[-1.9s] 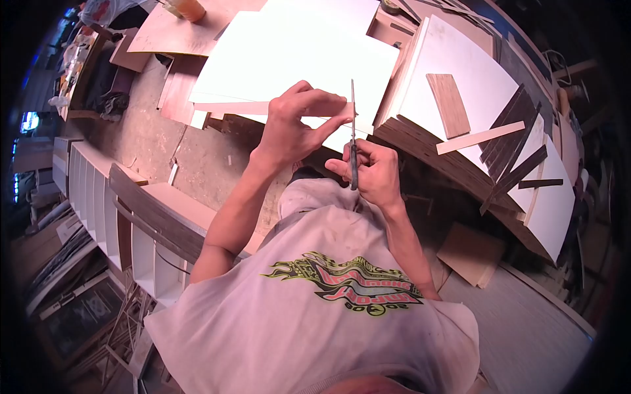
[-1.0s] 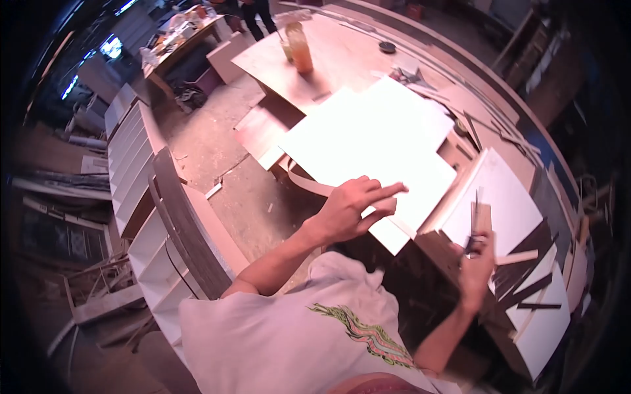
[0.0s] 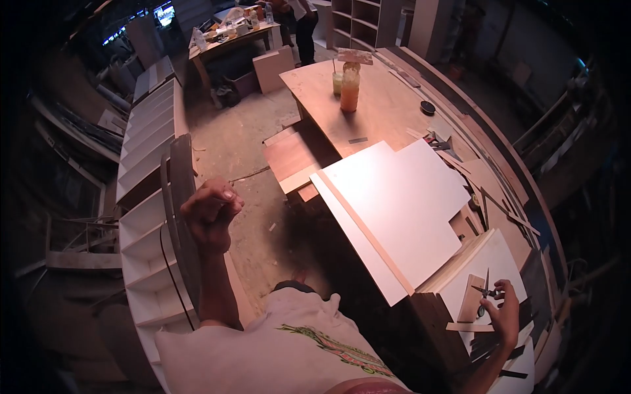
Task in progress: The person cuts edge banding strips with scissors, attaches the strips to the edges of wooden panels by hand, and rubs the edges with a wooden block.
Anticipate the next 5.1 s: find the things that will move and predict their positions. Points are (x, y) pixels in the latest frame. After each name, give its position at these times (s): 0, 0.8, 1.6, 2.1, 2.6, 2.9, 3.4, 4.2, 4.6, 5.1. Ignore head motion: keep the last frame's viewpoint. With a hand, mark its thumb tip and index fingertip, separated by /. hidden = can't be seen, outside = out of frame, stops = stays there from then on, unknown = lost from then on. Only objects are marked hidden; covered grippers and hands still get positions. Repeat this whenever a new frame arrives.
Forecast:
light wood edge banding strip: hidden hidden hidden hidden hidden hidden hidden (314, 242) outside hidden
glass mug of iced drink with straw: (337, 84) (337, 84) (342, 82) (341, 81) (285, 68) (252, 76) (192, 131) (207, 331) outside hidden
left hand: (240, 204)/(228, 196) (157, 159)/(161, 153) (185, 100)/(186, 98) (197, 92)/(198, 91) (218, 69)/(221, 67) (228, 63)/(232, 61) (247, 89)/(256, 87) (309, 245)/(325, 249) outside/(352, 389) unknown
right hand: (481, 305)/(497, 286) (280, 140)/(293, 127) (333, 80)/(353, 77) (333, 78)/(348, 79) (276, 63)/(295, 61) (241, 72)/(259, 67) (184, 127)/(197, 118) (197, 315)/(212, 355) outside unknown

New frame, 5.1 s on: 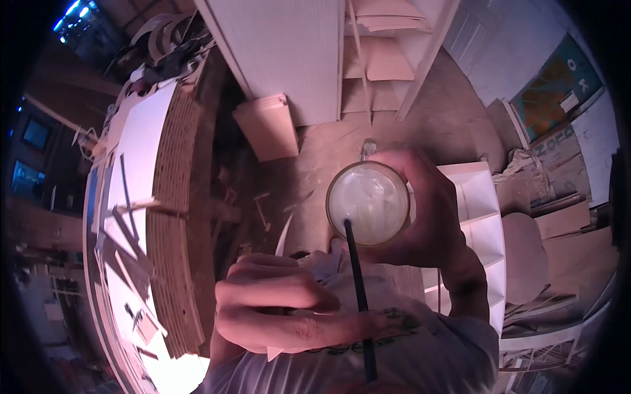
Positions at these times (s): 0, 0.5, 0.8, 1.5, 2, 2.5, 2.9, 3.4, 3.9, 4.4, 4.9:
light wood edge banding strip: (283, 241) (316, 12) outside outside (334, 7) (306, 47) (277, 100) (259, 289) (265, 387) (248, 387) outside
glass mug of iced drink with straw: (369, 204) (371, 33) (366, 10) outside outside outside hidden hidden hidden hidden hidden
left hand: (336, 332)/(376, 319) (352, 38)/(360, 20) (349, 7)/outside outside (372, 20)/(357, 7) (330, 36)/(307, 40) (298, 77)/(280, 95) (258, 312)/(244, 325) outside outside outside
right hand: (359, 239)/(378, 163) (363, 51)/(376, 15) (361, 23)/outside (397, 2)/outside outside outside (339, 40)/(337, 35) (300, 144)/(298, 143) (240, 319)/(240, 321) (218, 357)/(217, 358) (230, 384)/(228, 385)

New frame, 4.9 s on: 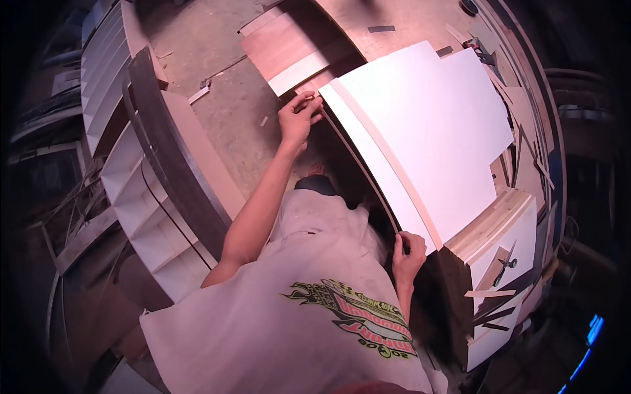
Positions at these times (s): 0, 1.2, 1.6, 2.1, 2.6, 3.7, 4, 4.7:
light wood edge banding strip: (362, 163) (360, 157) (360, 159) (362, 160) (361, 160) (362, 160) (379, 189) (384, 194)
left hand: (319, 100)/(315, 94) (319, 93)/(318, 92) (324, 97)/(318, 90) (327, 98)/(320, 90) (325, 97)/(317, 92) (362, 151)/(357, 156) (388, 209)/(386, 208) (413, 254)/(411, 251)
right hand: (399, 237)/(402, 235) (397, 236)/(401, 235) (399, 234)/(402, 232) (398, 235)/(402, 233) (399, 235)/(402, 233) (401, 233)/(404, 233) (417, 256)/(423, 255) (423, 252)/(418, 256)

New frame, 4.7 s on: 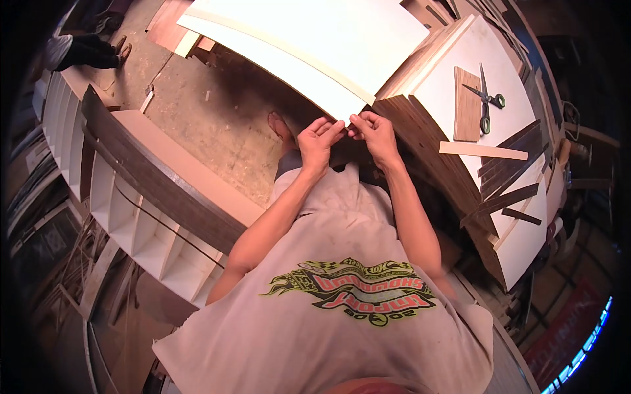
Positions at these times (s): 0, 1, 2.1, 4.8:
light wood edge banding strip: (288, 47) hidden (293, 46) outside
flat wooden block: (467, 104) (472, 95) hidden (320, 125)
left hand: (339, 121)/(337, 121) (289, 158)/(306, 144) (269, 30)/(282, 26) (361, 119)/(365, 121)
right hand: (353, 116)/(352, 126) (459, 109)/(485, 100) (453, 118)/(534, 156) (325, 118)/(315, 114)

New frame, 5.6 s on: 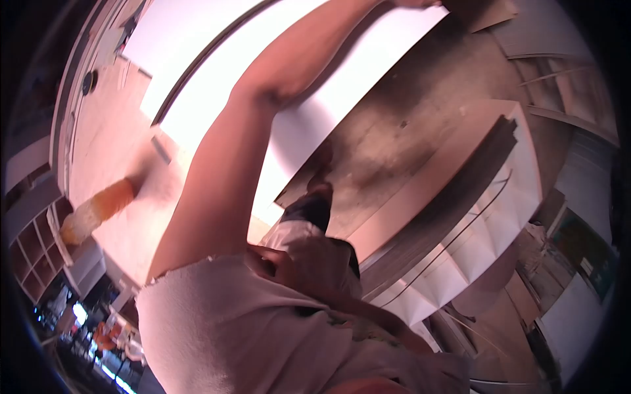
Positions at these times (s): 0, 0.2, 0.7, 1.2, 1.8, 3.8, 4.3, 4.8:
light wood edge banding strip: (212, 47) (212, 47) (257, 9) (251, 49) (300, 71) (104, 24) (172, 69) hidden
flat wooden block: (382, 174) (366, 206) (472, 64) hidden hidden hidden hidden hidden
white laminated wooden panel: (266, 74) (266, 74) (266, 74) (266, 74) (266, 74) (274, 42) (270, 69) (276, 55)
left hand: outside (435, 5)/(428, 6) (267, 18)/outside (165, 134)/(161, 136) (157, 160)/(153, 149) (332, 154)/(312, 141) (341, 126)/(336, 118) (420, 131)/(418, 126)
right hand: (277, 276)/(271, 243) (354, 217)/(369, 191) (475, 52)/(501, 43) outside (382, 7)/(356, 24) unknown

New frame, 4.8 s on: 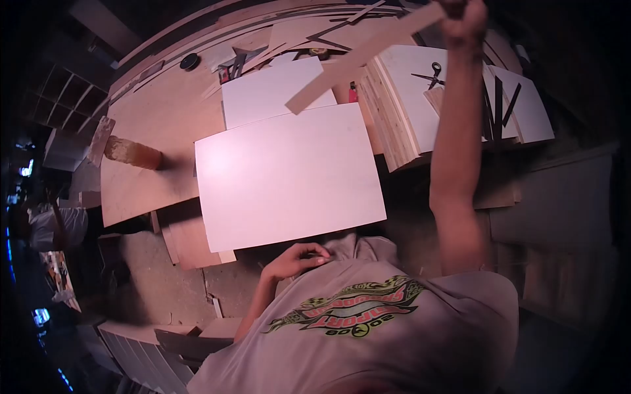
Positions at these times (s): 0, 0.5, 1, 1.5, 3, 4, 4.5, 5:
black-handled scissors: (434, 80) (434, 80) (434, 80) (434, 79) (476, 144) (464, 144) (441, 68) (414, 96)
light wood edge banding strip: (380, 42) (503, 105) (490, 87) (455, 195) (445, 123) (431, 118) (448, 267) (320, 371)
left hand: (325, 261)/(328, 258) (418, 117)/(420, 119) (519, 94)/(505, 69) (475, 177)/(436, 106) (480, 127)/(480, 114) (470, 128)/(472, 116) (499, 206)/(498, 192) outside
right hand: outside (545, 98)/(537, 90) (446, 149)/(433, 169) (445, 80)/(438, 59) (483, 173)/(477, 164) (459, 159)/(460, 161) (444, 85)/(436, 58) (417, 103)/(398, 84)

